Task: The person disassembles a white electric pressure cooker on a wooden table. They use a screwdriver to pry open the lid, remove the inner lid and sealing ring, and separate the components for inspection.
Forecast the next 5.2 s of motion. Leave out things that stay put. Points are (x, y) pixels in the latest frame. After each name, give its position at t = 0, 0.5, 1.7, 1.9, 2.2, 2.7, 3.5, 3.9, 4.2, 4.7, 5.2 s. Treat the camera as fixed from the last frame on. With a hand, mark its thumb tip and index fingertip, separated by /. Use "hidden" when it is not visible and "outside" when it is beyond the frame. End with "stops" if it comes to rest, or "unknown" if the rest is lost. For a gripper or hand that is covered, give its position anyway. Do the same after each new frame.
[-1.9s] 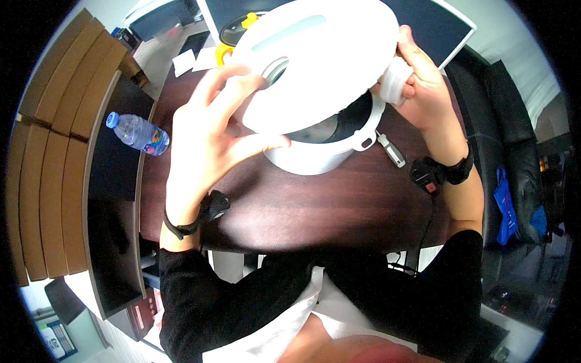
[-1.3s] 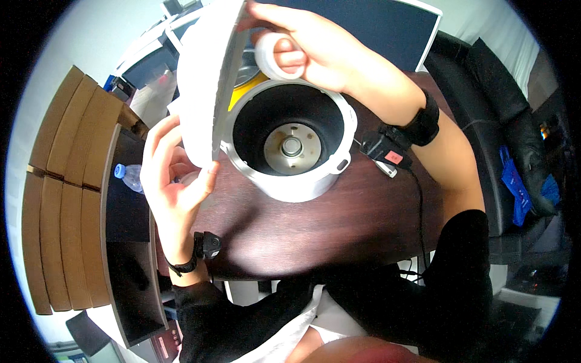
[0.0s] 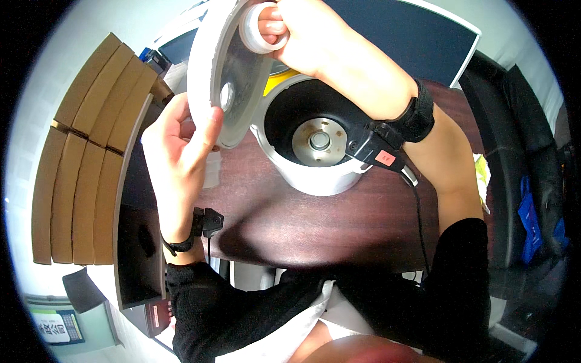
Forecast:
white cooker lid: (222, 68) (229, 67) (237, 73) (242, 73) (238, 73) (223, 85) (215, 87) (278, 75) (301, 103) (313, 110) (274, 95)
dimpled metal inner lid: (241, 77) (247, 71) (249, 79) (254, 77) (251, 72) (237, 81) (241, 62) hidden hidden hidden hidden
translucent silicone sealing ring: (262, 28) (284, 28) (294, 37) (297, 36) (329, 55) (416, 155) hidden hidden hidden (412, 168) (412, 168)
grey-handled screwdriver: (409, 175) (409, 175) (409, 175) (409, 175) (409, 175) (409, 175) (409, 175) (409, 175) (409, 175) (397, 172) (383, 163)
left hand: (215, 110)/(207, 101) (221, 114)/(213, 99) (230, 58)/(230, 28) (231, 51)/(236, 16) (236, 40)/(246, 1) (194, 23)/(211, 17) (212, 15)/(222, 13) (272, 136)/(245, 48) (290, 164)/(267, 77) (308, 161)/(289, 83) (288, 140)/(265, 67)
right hand: outside/(245, 1) outside/(266, 6) outside/(278, 7) outside/(282, 4) (317, 7)/(305, 27) (415, 145)/(415, 143) (217, 133)/(216, 118) (268, 124)/(252, 113) (299, 129)/(284, 112) (393, 169)/(404, 158) (391, 173)/(394, 164)

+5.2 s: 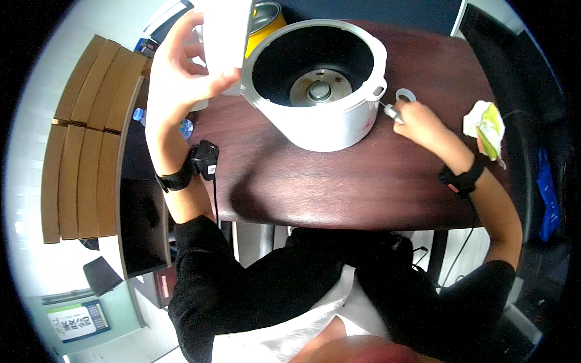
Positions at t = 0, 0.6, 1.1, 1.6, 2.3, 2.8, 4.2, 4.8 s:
white cooker lid: (225, 32) (188, 42) (189, 47) (189, 45) (195, 44) (194, 43) (198, 26) (176, 49)
dimpled metal inner lid: hidden (194, 39) (198, 40) (199, 39) (217, 38) (214, 38) (403, 43) (399, 61)
grey-handled screwdriver: (391, 112) (375, 124) (319, 114) (297, 142) (304, 148) (307, 153) (424, 80) (457, 130)
left hand: (238, 69)/(221, 11) (186, 89)/(166, 55) (191, 93)/(171, 51) (193, 90)/(171, 50) (205, 89)/(177, 40) (208, 93)/(176, 38) (205, 89)/(176, 43) (161, 113)/(156, 89)
right hand: (401, 123)/(404, 114) (389, 140)/(390, 134) (328, 120)/(334, 138) (303, 142)/(316, 171) (310, 151)/(317, 185) (316, 151)/(326, 187) (427, 84)/(412, 112) (452, 127)/(463, 145)

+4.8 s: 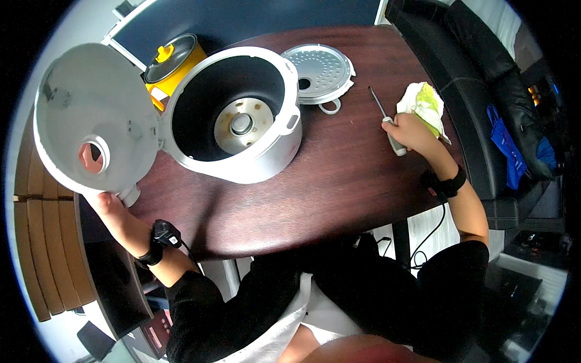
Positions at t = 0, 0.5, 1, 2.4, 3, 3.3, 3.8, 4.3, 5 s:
white cooker lid: (98, 120) (93, 130) (97, 155) (85, 150) (60, 183) (60, 183) (92, 137) (82, 144) (82, 147)
translucent silicone sealing ring: (330, 105) (326, 102) (324, 113) (83, 165) (45, 260) (55, 268) (116, 162) (117, 156) (105, 133)
grey-handled screwdriver: (389, 125) (379, 140) stops
white cylindrical steam valve: (130, 195) (130, 195) (175, 235) (98, 147) (106, 137) (75, 241) (103, 150) (94, 157) (98, 155)
left hand: (99, 191)/(91, 161) (99, 214)/(94, 174) (119, 227)/(159, 221) (84, 182)/(81, 151) (94, 248)/(61, 200) (86, 255)/(61, 218) (93, 181)/(82, 157) (126, 187)/(91, 162) (123, 186)/(90, 163)
right hand: (384, 122)/(399, 136) (335, 117)/(336, 106) (346, 114)/(366, 101) (99, 170)/(98, 138) (96, 177)/(81, 126) (106, 242)/(78, 188) (123, 153)/(127, 149) (141, 154)/(123, 144) (93, 161)/(111, 131)

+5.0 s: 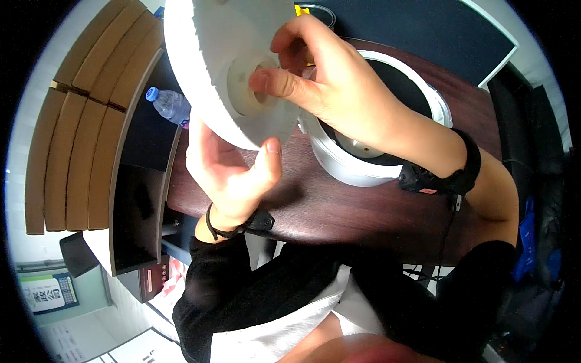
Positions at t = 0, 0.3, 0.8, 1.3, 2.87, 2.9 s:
white cooker lid: (231, 62) (227, 57) (229, 57) (222, 61) stops
translucent silicone sealing ring: (309, 76) (301, 78) (267, 88) (239, 88) stops
left hand: (276, 141)/(220, 86) (276, 140)/(216, 90) (276, 142)/(213, 88) (278, 143)/(219, 89) (278, 138)/(227, 96) (277, 139)/(227, 97)
right hand: (247, 90)/(272, 68) (243, 95)/(271, 88) (252, 89)/(276, 77) (252, 75)/(279, 85) (218, 122)/(250, 69) (217, 124)/(250, 69)

